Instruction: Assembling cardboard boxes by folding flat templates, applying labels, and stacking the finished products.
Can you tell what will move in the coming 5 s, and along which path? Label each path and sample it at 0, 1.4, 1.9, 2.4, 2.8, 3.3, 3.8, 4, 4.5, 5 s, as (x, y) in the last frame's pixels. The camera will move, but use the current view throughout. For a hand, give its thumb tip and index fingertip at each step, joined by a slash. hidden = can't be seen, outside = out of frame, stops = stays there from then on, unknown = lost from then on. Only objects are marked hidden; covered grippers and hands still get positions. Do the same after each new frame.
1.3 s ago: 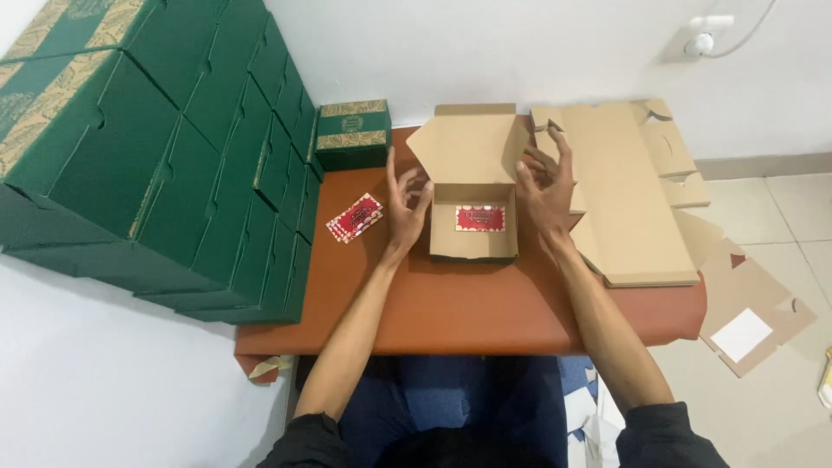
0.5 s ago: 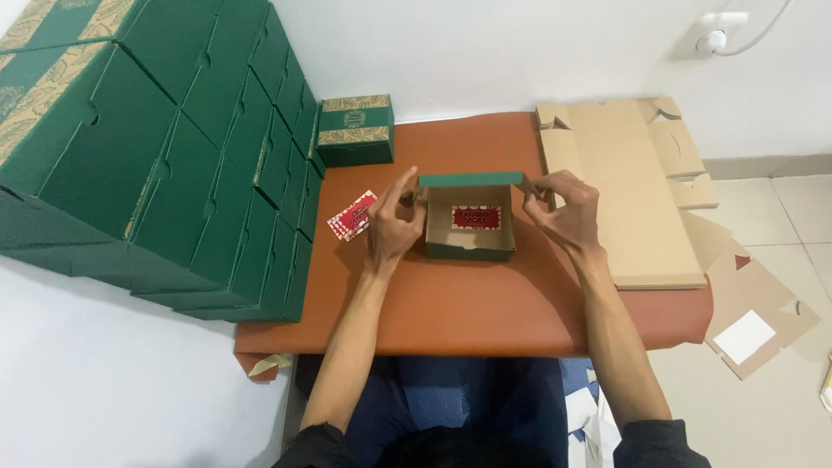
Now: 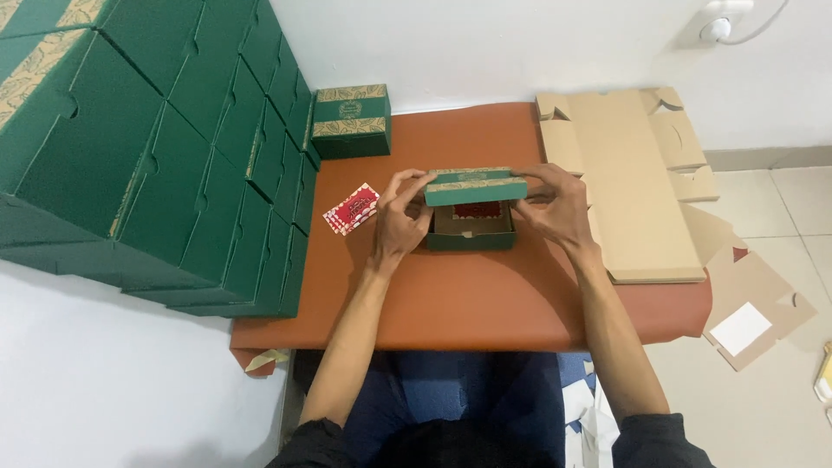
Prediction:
green box with gold pattern: (472, 208) (472, 206) (471, 206) (471, 205) (471, 205) (472, 205) (473, 204) (473, 204) (474, 202) (415, 132)
left hand: (426, 202)/(439, 176) (429, 230)/(441, 187) (445, 234)/(451, 198) (444, 227)/(451, 198) (433, 212)/(450, 199) (437, 222)/(449, 205) (442, 229)/(452, 206) (443, 231)/(451, 207) (442, 243)/(451, 203) (385, 171)/(396, 134)
right hand: (512, 197)/(511, 170) (511, 236)/(501, 201) (510, 238)/(498, 210) (508, 232)/(498, 212) (509, 233)/(499, 213) (510, 233)/(500, 213) (507, 240)/(500, 211) (505, 237)/(501, 214) (506, 239)/(502, 209) (446, 168)/(442, 137)

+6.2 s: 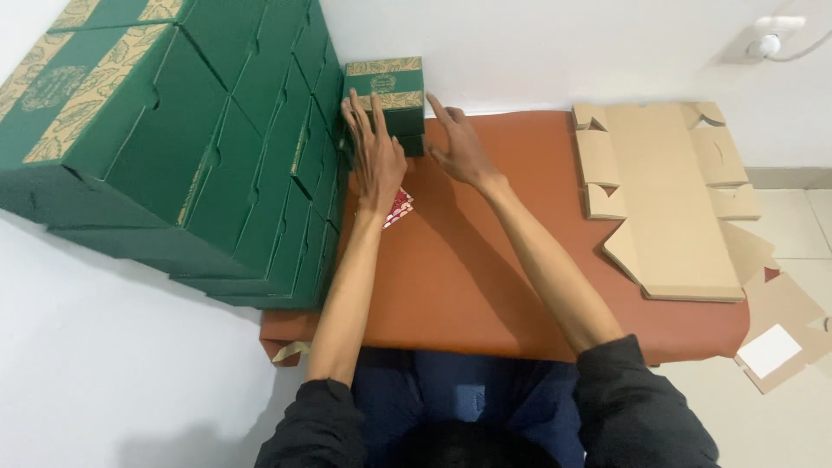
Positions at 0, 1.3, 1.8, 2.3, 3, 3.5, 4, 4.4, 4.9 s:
flat cardboard box template: (662, 198) (670, 195) (675, 190) (630, 159) (503, 205) (503, 207) (507, 205) (509, 192) (510, 190)
left hand: (393, 139)/(374, 92) (484, 191)/(486, 169) (482, 193)/(486, 169) (495, 173)/(487, 150) (456, 183)/(441, 158) (462, 167)/(442, 135) (461, 190)/(458, 155) (461, 183)/(449, 153) (462, 181)/(451, 155)
right hand: (431, 145)/(429, 91) (623, 174)/(628, 151) (658, 161)/(682, 142) (608, 145)/(622, 126) (562, 175)/(565, 148) (585, 191)/(591, 163) (594, 189)/(600, 161) (595, 190)/(602, 161) (588, 186)/(600, 158)

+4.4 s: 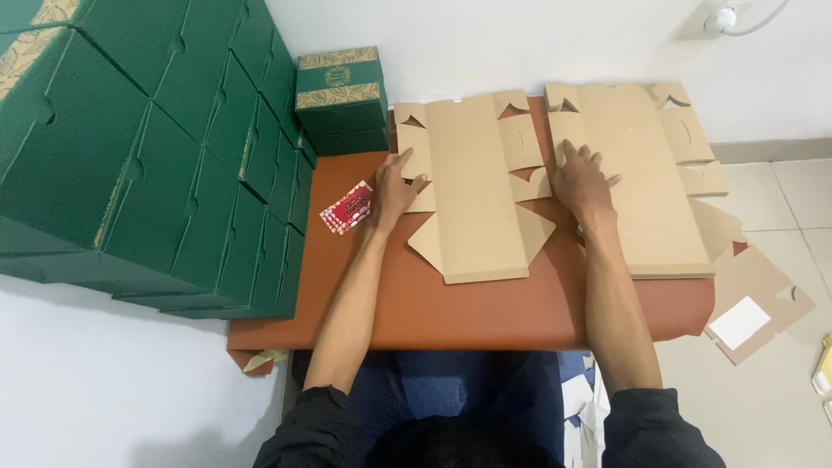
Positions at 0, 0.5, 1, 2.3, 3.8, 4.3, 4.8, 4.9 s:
left hand: (426, 178)/(412, 149) (426, 176)/(413, 150) (424, 174)/(413, 154) (450, 212)/(446, 229) (451, 295)/(445, 270) (453, 269)/(447, 258) (449, 269)/(445, 252) (448, 266)/(445, 249)
right hand: (561, 176)/(567, 146) (554, 172)/(564, 143) (519, 200)/(520, 196) (499, 242)/(501, 231) (492, 287)/(486, 256) (491, 266)/(489, 248) (486, 253)/(493, 237) (483, 247)/(493, 234)

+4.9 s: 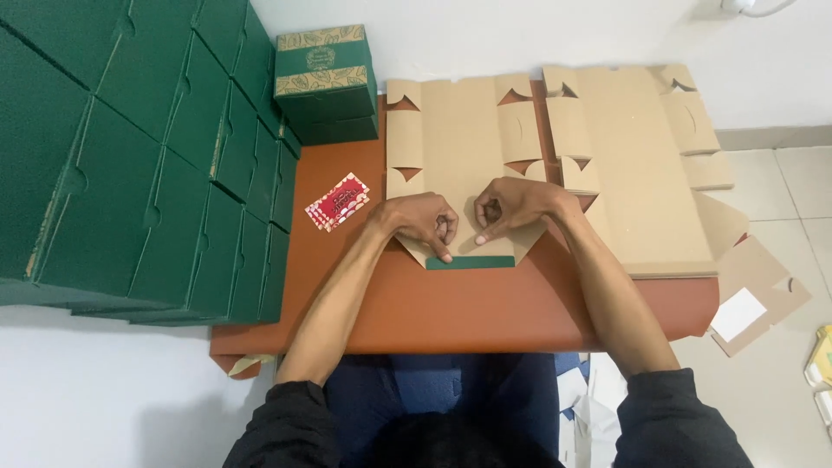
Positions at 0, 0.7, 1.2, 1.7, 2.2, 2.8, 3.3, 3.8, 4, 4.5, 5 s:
left hand: (445, 264)/(441, 246) (448, 266)/(444, 246) (449, 270)/(447, 257) (444, 268)/(440, 253) (447, 205)/(437, 204) (408, 160)/(400, 166) (417, 160)/(420, 160) (413, 161)/(415, 160) (436, 190)/(436, 193) (448, 208)/(452, 205) (449, 200)/(446, 185)
right hand: (481, 244)/(491, 230) (470, 236)/(489, 231) (477, 237)/(490, 231) (488, 279)/(491, 254) (509, 190)/(518, 170) (519, 171)/(532, 159) (507, 166)/(499, 163) (492, 200)/(489, 196) (493, 201)/(492, 195) (489, 202)/(492, 195) (497, 192)/(490, 170)

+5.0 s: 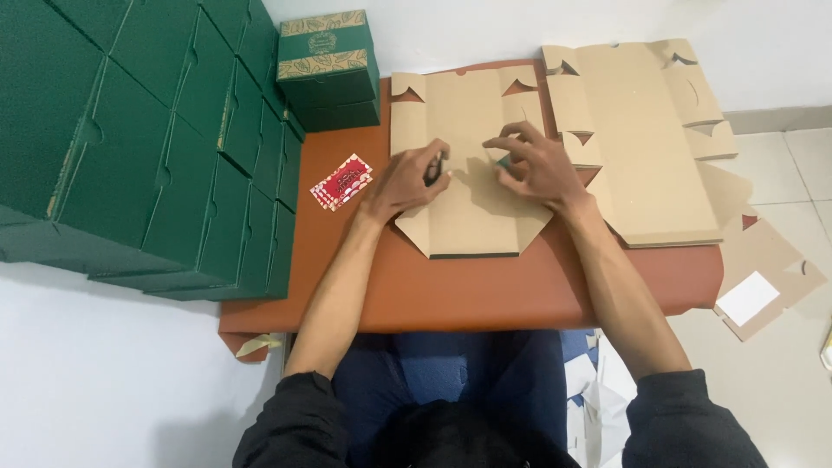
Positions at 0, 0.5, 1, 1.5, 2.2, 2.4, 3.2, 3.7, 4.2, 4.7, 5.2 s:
flat cardboard box template: (467, 161) (471, 164) (472, 155) (465, 151) (471, 130) (465, 133) (466, 142) (465, 141) (460, 162) stops
left hand: (449, 176)/(446, 162) (426, 190)/(427, 182) (453, 239)/(457, 233) (432, 152)/(419, 124) (430, 164)/(398, 126) (429, 164)/(400, 131) (451, 172)/(466, 148) (442, 161)/(449, 137) (444, 158)/(414, 123) (437, 170)/(405, 93) (423, 168)/(429, 169)
right hand: (496, 168)/(488, 146) (535, 170)/(529, 173) (524, 172)/(517, 177) (518, 179)/(515, 176) (504, 142)/(540, 109) (503, 153)/(537, 97) (480, 159)/(471, 140) (483, 162)/(473, 143) (481, 167)/(482, 142) (497, 165)/(512, 92) (504, 166)/(502, 153)

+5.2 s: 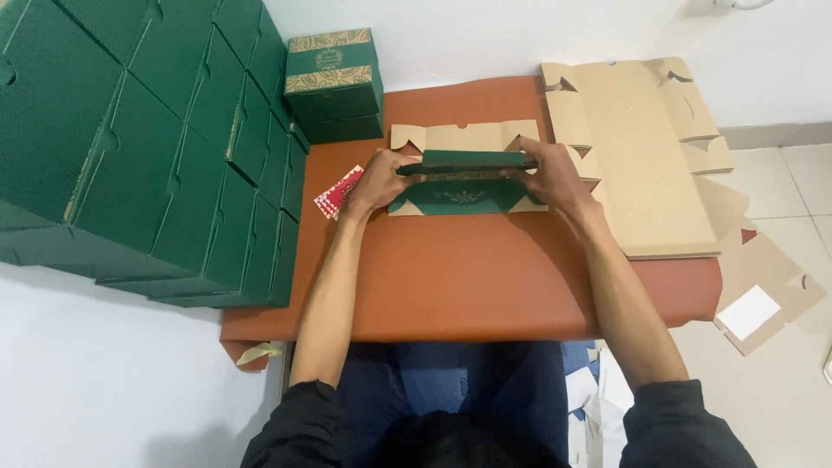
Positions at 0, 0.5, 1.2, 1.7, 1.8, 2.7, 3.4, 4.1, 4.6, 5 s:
flat cardboard box template: (464, 169) (465, 182) (462, 188) (465, 191) (467, 198) (456, 236) (473, 257) (478, 257) (485, 215) (487, 202)
left hand: (424, 179)/(430, 179) (407, 194)/(440, 193) (436, 209)/(451, 199) (455, 227)/(464, 192) (443, 230)/(461, 199) (430, 230)/(423, 165) (440, 224)/(445, 150) (453, 223)/(445, 136) (411, 161)/(403, 108) (439, 192)/(432, 142)
right hand: (504, 177)/(502, 165) (535, 212)/(478, 189) (477, 198)/(480, 190) (484, 172)/(486, 168) (489, 167)/(489, 159) (456, 211)/(461, 182) (453, 222)/(463, 172) (461, 207)/(462, 182) (515, 157)/(498, 159) (528, 146)/(511, 137)

